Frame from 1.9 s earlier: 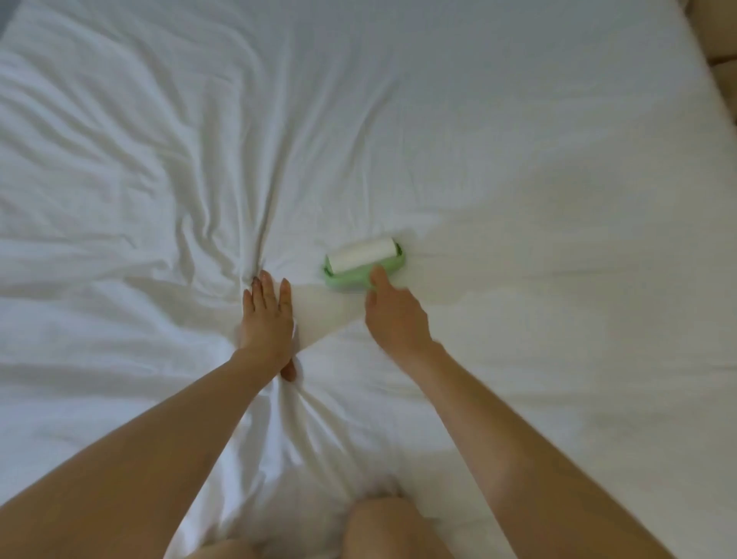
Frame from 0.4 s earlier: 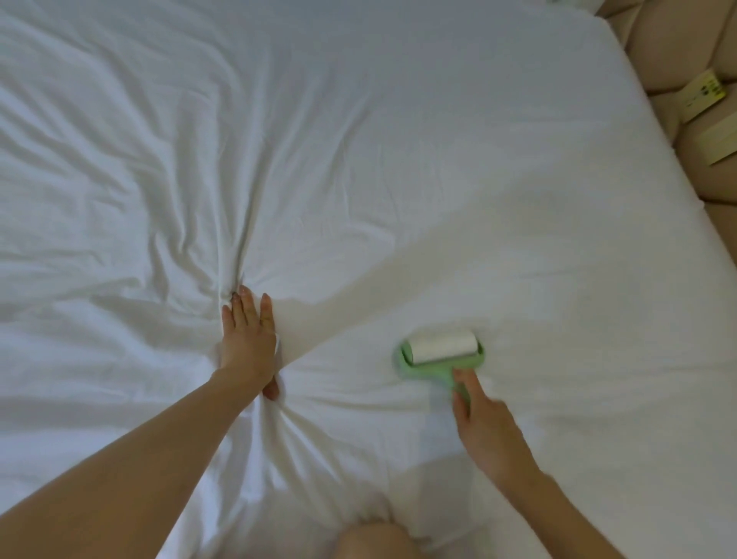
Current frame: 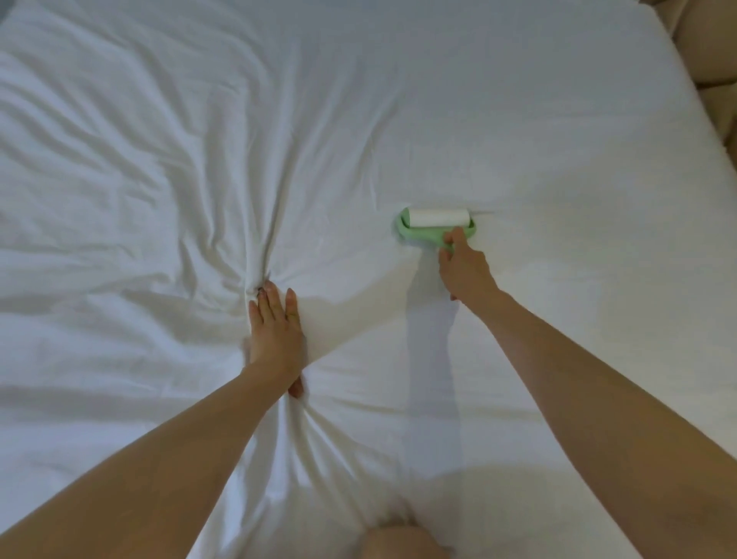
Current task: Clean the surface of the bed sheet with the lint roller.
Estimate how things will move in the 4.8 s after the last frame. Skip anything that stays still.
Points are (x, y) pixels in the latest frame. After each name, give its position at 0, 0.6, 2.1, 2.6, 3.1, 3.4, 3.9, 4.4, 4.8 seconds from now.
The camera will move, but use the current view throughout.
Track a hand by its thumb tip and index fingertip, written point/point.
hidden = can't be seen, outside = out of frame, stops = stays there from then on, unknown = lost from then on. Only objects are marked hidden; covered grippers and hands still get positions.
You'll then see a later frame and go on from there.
green lint roller: (439, 231) (452, 317) (317, 298) (276, 319) (318, 293) (330, 302) (357, 284) (359, 283) (354, 275)
white bed sheet: (374, 265) (374, 265) (295, 284) (287, 277) (278, 270) (288, 258) (315, 240) (321, 222) (301, 212)
left hand: (296, 349)/(285, 285) (255, 324)/(231, 295) outside unknown
right hand: (444, 248)/(448, 236) (452, 354)/(459, 336) (316, 336)/(322, 315) (279, 359)/(284, 331) (318, 339)/(320, 312) (325, 351)/(330, 323) (346, 330)/(352, 304) (358, 311)/(355, 300) (342, 311)/(343, 288)

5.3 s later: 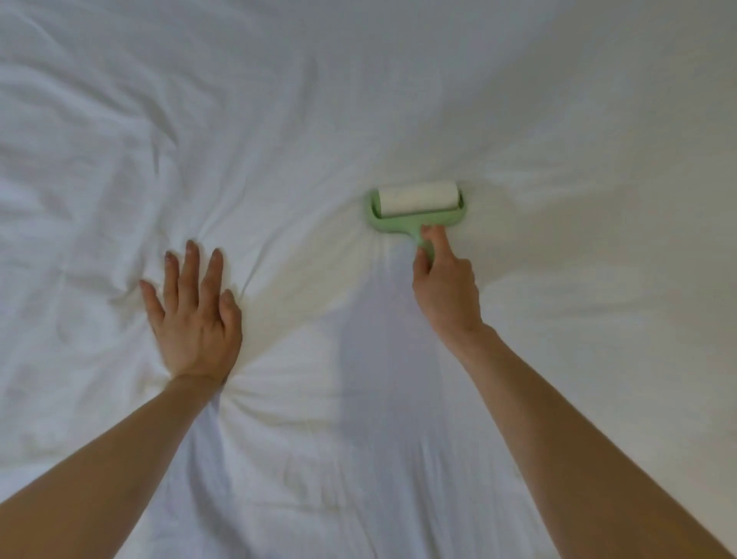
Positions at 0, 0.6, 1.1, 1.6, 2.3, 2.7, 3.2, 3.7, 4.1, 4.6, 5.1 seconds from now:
green lint roller: (418, 216) (443, 404) (409, 184) (424, 382) (394, 208) (401, 283) (394, 224) (403, 326) (315, 288) (289, 167) (306, 266)
left hand: (221, 292)/(207, 253) (233, 297)/(220, 257) (233, 298)/(223, 258) (231, 298)/(222, 257) (234, 296)/(226, 258) (234, 299)/(226, 261) (235, 300)/(228, 263) (234, 301)/(224, 260) (236, 299)/(224, 260) (235, 299)/(224, 259) (228, 299)/(224, 259)
right hand: (423, 246)/(426, 221) (437, 463)/(439, 424) (411, 217)/(415, 196) (404, 438)/(386, 417) (394, 244)/(396, 222) (393, 327)/(406, 300) (392, 256)/(399, 237) (400, 370)/(403, 347) (313, 316)/(320, 289) (291, 188)/(292, 165) (309, 290)/(313, 262)

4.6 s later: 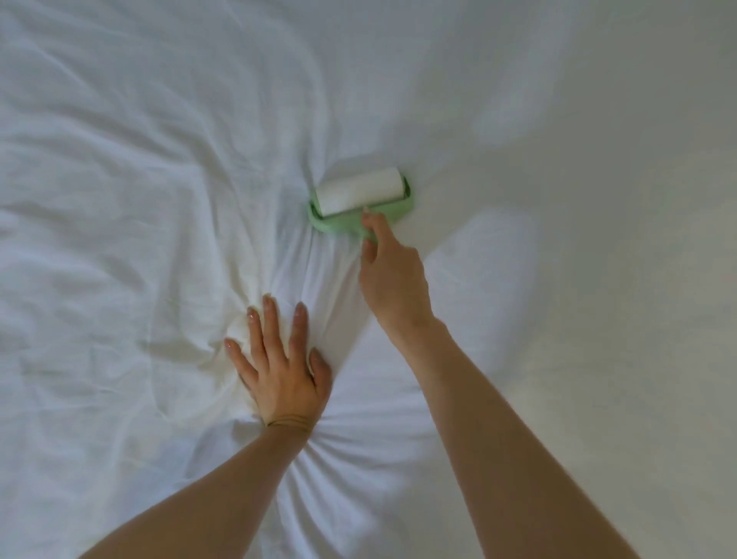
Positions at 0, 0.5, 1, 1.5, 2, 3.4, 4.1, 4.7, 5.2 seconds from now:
green lint roller: (363, 209) (390, 314) (397, 383) (387, 310) (401, 500) (486, 541) (469, 492) outside (454, 473)
left hand: (309, 343)/(292, 302) (303, 344)/(293, 302) (306, 346)/(296, 304) (247, 376)/(242, 326) (242, 375)/(236, 325) (364, 448)/(359, 397) (260, 508)/(237, 455) (311, 525)/(299, 465) (229, 497)/(207, 444)
right hand: (369, 233)/(362, 204) (398, 340)/(395, 307) (398, 423)/(396, 380) (397, 333)/(397, 302) (396, 543)/(395, 494) outside/(487, 558) (478, 537)/(479, 494) outside (466, 515)/(466, 465)

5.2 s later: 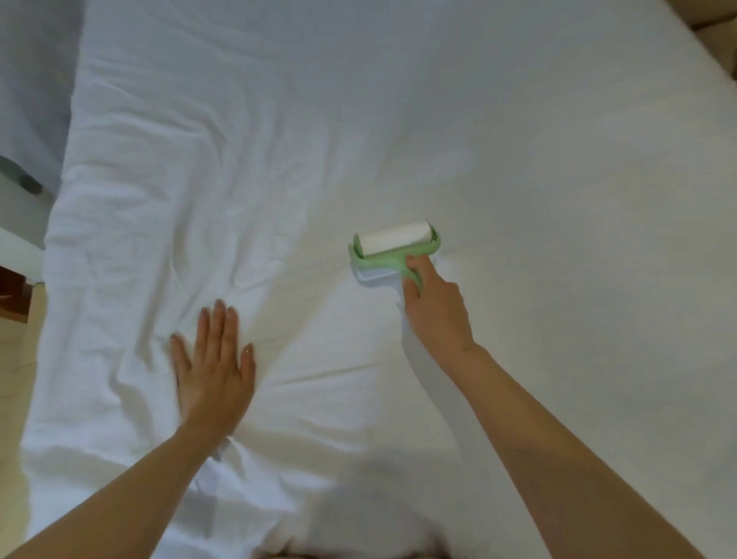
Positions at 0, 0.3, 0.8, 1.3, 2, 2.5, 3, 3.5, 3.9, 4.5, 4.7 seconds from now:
green lint roller: (397, 254) (410, 357) (396, 320) (424, 409) (342, 415) (300, 328) (333, 401) (280, 322) (277, 337) (246, 400) (189, 323)
white bed sheet: (386, 294) (386, 294) (377, 264) (384, 288) (366, 307) (366, 307) (366, 307) (366, 307) (366, 307) (345, 311) (343, 317)
left hand: (242, 349)/(222, 316) (273, 278)/(246, 253) (272, 270)/(263, 240) (166, 314)/(127, 292) (183, 396)/(164, 359) (167, 401)/(143, 367) (168, 401)/(146, 366) (169, 400)/(149, 365) (169, 402)/(150, 365) (37, 438)/(21, 424) (19, 439)/(41, 454)
right hand: (410, 275)/(407, 256) (413, 394)/(412, 367) (410, 341)/(408, 327) (432, 435)/(428, 395) (355, 447)/(350, 403) (311, 355)/(308, 333) (339, 453)/(341, 424) (294, 345)/(289, 322) (286, 374)/(283, 350) (262, 421)/(254, 391) (203, 346)/(193, 315)

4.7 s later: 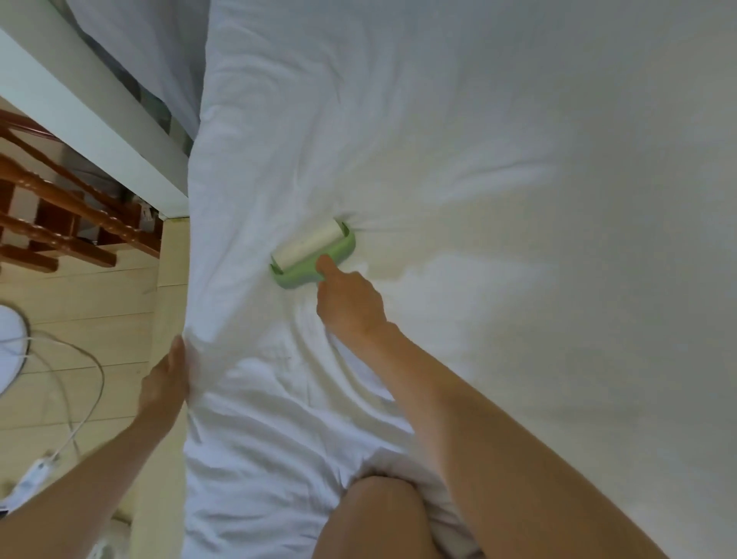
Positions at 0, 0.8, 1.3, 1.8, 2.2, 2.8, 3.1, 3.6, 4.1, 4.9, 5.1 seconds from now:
green lint roller: (316, 257) (329, 362) (358, 386) (250, 320) (375, 397) (308, 375) (373, 380) (361, 364) (362, 371) (327, 368) (384, 335)
white bed sheet: (466, 265) (468, 273) (468, 273) (468, 273) (468, 273) (452, 280) (444, 290) (437, 282) (437, 268) stops
left hand: (178, 339)/(186, 356) (164, 325)/(146, 327) (232, 357)/(207, 277) (216, 383)/(205, 277) (220, 378)/(191, 282) (176, 371)/(175, 394) (167, 370)/(167, 389) (161, 372)/(153, 352) (238, 331)/(238, 295) (274, 301)/(250, 254) (264, 373)/(234, 272)
right hand: (327, 280)/(318, 251) (352, 384)/(329, 357) (373, 414)/(354, 379) (270, 344)/(251, 314) (390, 411)/(365, 382) (333, 396)/(305, 366) (402, 397)/(380, 375) (386, 363)/(362, 347) (390, 376)/(364, 359) (347, 378)/(323, 356) (410, 369)/(398, 351)

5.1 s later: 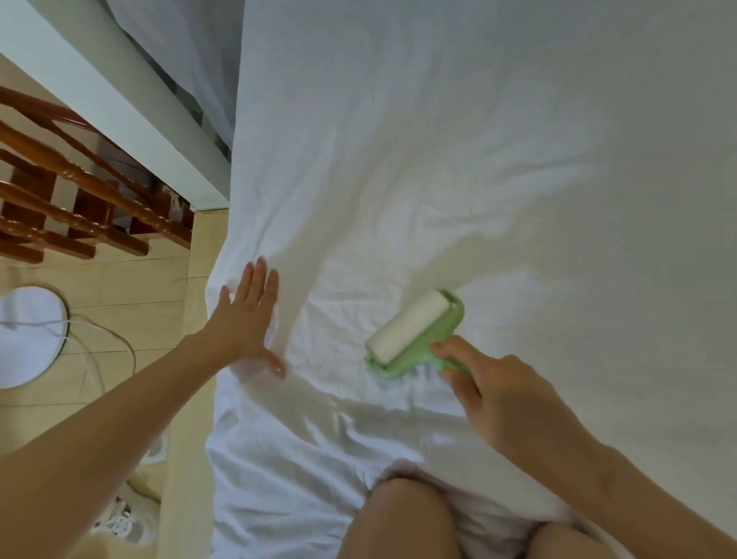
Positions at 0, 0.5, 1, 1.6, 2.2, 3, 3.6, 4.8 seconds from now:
green lint roller: (419, 340) (339, 222) (345, 259) (303, 146) (347, 275) (307, 187) (353, 151) (213, 216)
left hand: (293, 369)/(266, 268) (284, 373)/(266, 276) (288, 369)/(264, 274) (286, 361)/(265, 272) (287, 353)/(265, 269) (285, 365)/(265, 272) (356, 184)/(335, 165) (216, 233)/(199, 255)
right hand: (447, 377)/(434, 358) (350, 239)/(343, 217) (348, 288)/(345, 265) (306, 168)/(305, 147) (351, 312)/(346, 281) (371, 178)/(381, 155) (447, 182)/(456, 150) (460, 178)/(455, 152)

